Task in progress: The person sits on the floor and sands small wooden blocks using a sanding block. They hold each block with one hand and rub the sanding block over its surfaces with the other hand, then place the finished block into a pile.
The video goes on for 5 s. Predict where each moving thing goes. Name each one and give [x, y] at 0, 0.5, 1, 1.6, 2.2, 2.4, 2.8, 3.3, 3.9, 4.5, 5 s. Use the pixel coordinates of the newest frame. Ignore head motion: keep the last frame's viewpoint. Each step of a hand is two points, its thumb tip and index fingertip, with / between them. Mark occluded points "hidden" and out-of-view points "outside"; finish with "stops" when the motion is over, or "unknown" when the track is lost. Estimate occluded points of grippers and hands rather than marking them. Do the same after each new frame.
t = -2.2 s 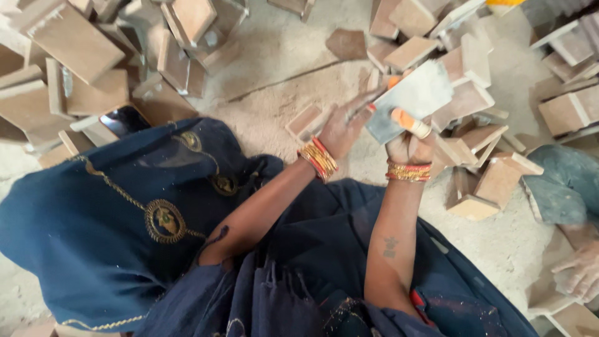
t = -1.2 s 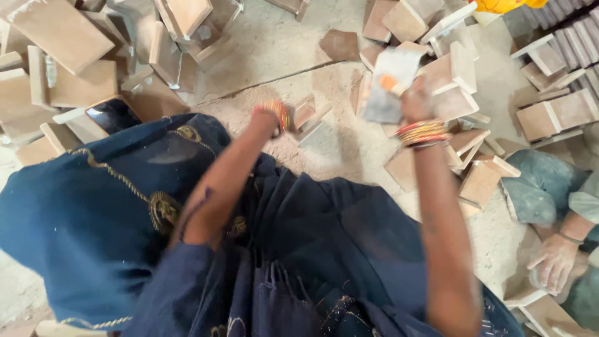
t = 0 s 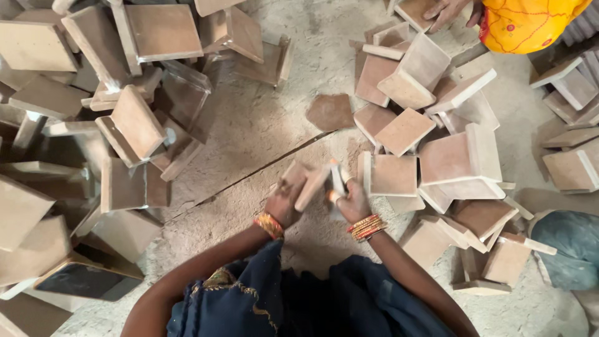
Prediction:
small L-shaped wooden block: [308, 183] [303, 169] [291, 175] [294, 164] [300, 165] [298, 169] [281, 172] [284, 174] [286, 168] [297, 169] [301, 168]
gray sanding pad: [337, 184] [310, 193] [319, 178] [315, 186] [307, 190] [331, 166] [363, 170] [362, 185] [314, 180] [335, 155] [342, 149]
left hand: [301, 205]/[301, 178] [304, 196]/[307, 171] [295, 197]/[303, 168] [294, 188]/[305, 157] [298, 186]/[306, 158] [297, 189]/[303, 155] [272, 190]/[270, 146] [320, 220]/[325, 167] [289, 196]/[289, 163] [290, 190]/[302, 156] [295, 190]/[302, 155]
right hand: [335, 196]/[333, 183] [296, 202]/[285, 182] [304, 187]/[301, 174] [312, 199]/[304, 185] [302, 196]/[301, 188] [321, 179]/[321, 175] [358, 184]/[364, 155] [353, 202]/[361, 157] [314, 194]/[301, 176] [326, 177]/[324, 170] [332, 175]/[333, 173]

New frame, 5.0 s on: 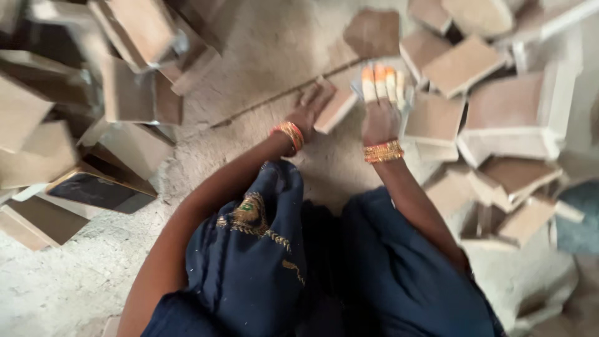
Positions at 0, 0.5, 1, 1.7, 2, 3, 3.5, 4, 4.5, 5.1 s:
gray sanding pad: [382, 89] [376, 95] [375, 96] [350, 114] [361, 106] [331, 139] [328, 139] [364, 90] [365, 89] [375, 80]
left hand: [320, 129]/[335, 91] [319, 131]/[328, 92] [318, 132]/[328, 93] [317, 130]/[325, 93] [316, 127]/[327, 91] [322, 130]/[325, 92] [321, 128]/[325, 89] [325, 128]/[326, 88] [318, 123]/[323, 89] [320, 108]/[337, 76]
right hand: [365, 118]/[366, 116] [355, 105]/[360, 105] [359, 117]/[359, 102] [332, 145]/[344, 121] [349, 132]/[352, 113] [322, 165]/[333, 134] [332, 157]/[336, 131] [351, 114]/[352, 107] [352, 108]/[345, 84] [360, 102]/[359, 100]

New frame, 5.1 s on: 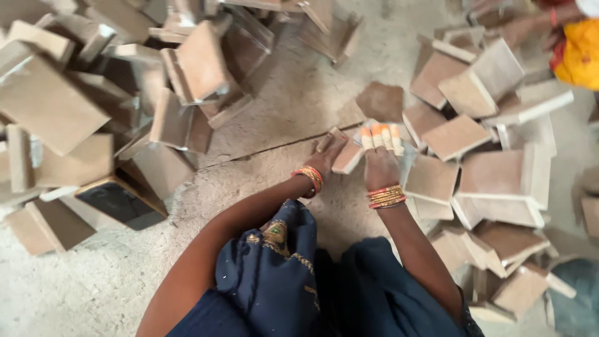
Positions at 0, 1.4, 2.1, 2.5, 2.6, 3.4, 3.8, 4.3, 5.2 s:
small L-shaped wooden block: [344, 153] [349, 152] [342, 151] [340, 151] [329, 148] [329, 158] [298, 164] stops
gray sanding pad: [382, 142] [359, 176] [367, 175] [378, 157] [359, 162] [370, 147] [355, 170] [345, 165] [329, 160]
left hand: [329, 161]/[347, 136] [327, 167]/[346, 140] [324, 178]/[343, 144] [342, 166]/[351, 138] [328, 167]/[342, 136] [314, 178]/[324, 147] [345, 213]/[364, 176] outside outside
right hand: [367, 160]/[366, 158] [355, 192]/[352, 170] [354, 192]/[359, 180] [362, 175]/[365, 161] [343, 174]/[345, 157] [355, 166]/[356, 159] [334, 179]/[334, 160] [333, 178]/[336, 154] [335, 182]/[332, 151]

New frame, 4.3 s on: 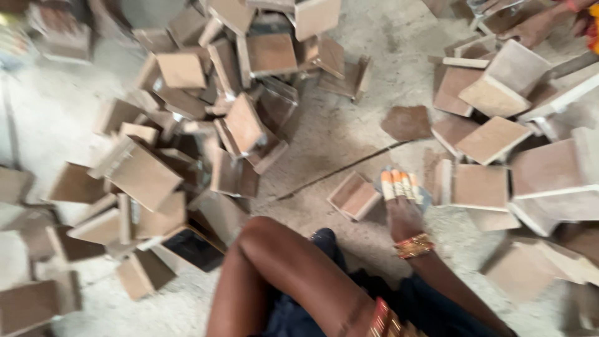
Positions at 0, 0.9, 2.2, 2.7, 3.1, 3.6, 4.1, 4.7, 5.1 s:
small L-shaped wooden block: [355, 197] [355, 197] [358, 196] [358, 197] [366, 194] [367, 192] stops
gray sanding pad: [402, 189] [385, 187] [391, 199] [392, 200] [377, 223] [382, 222] [385, 218] [390, 208] [387, 205]
left hand: outside outside [361, 211]/[367, 187] [361, 212]/[366, 185] [364, 216]/[367, 187] [362, 216]/[365, 185] [362, 214]/[366, 184] [365, 215]/[371, 181] [364, 214]/[371, 181]
right hand: [394, 205]/[391, 180] [396, 207]/[387, 177] [381, 207]/[371, 186] [384, 207]/[371, 190] [372, 229]/[365, 209] [375, 225]/[373, 213] [381, 228]/[376, 212] [389, 217]/[384, 202] [388, 218]/[384, 203]

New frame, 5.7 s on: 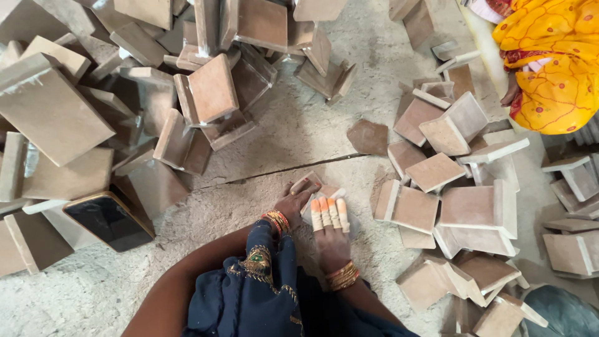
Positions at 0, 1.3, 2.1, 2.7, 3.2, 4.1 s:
small L-shaped wooden block: [316, 190] [312, 198] [315, 200] [312, 203] [319, 194] [305, 167]
gray sanding pad: [326, 213] [353, 198] [323, 229] [308, 232] [343, 201] [361, 184]
left hand: [306, 213]/[320, 184] [305, 219]/[317, 187] [301, 217]/[315, 191] [308, 218]/[311, 191] [311, 215]/[317, 187] [297, 172]/[284, 140]
right hand: [326, 223]/[324, 205] [341, 212]/[342, 194] [314, 239]/[314, 218] [300, 256]/[314, 227] [338, 218]/[341, 206] [377, 208]/[373, 199]

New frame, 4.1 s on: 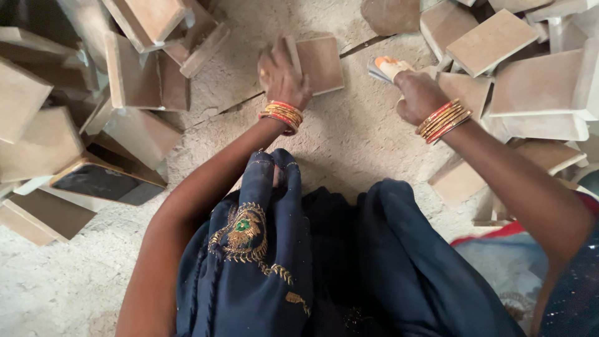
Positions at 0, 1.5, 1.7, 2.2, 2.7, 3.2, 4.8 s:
small L-shaped wooden block: [312, 66] [283, 64] [284, 63] [282, 62] [275, 62] [277, 59] [286, 61]
gray sanding pad: [385, 73] [307, 91] [311, 84] [306, 85] [308, 44] [306, 40] [317, 85]
left hand: [303, 74]/[277, 33] [269, 44]/[250, 20] [269, 40]/[248, 16] [270, 37]/[246, 17] [254, 34]/[244, 17] [256, 33]/[246, 16] [260, 24]/[247, 13]
right hand: [406, 101]/[401, 90] [307, 101]/[301, 73] [310, 92]/[302, 65] [308, 91]/[299, 61] [297, 53]/[289, 16] [296, 53]/[289, 44] [309, 98]/[307, 85]

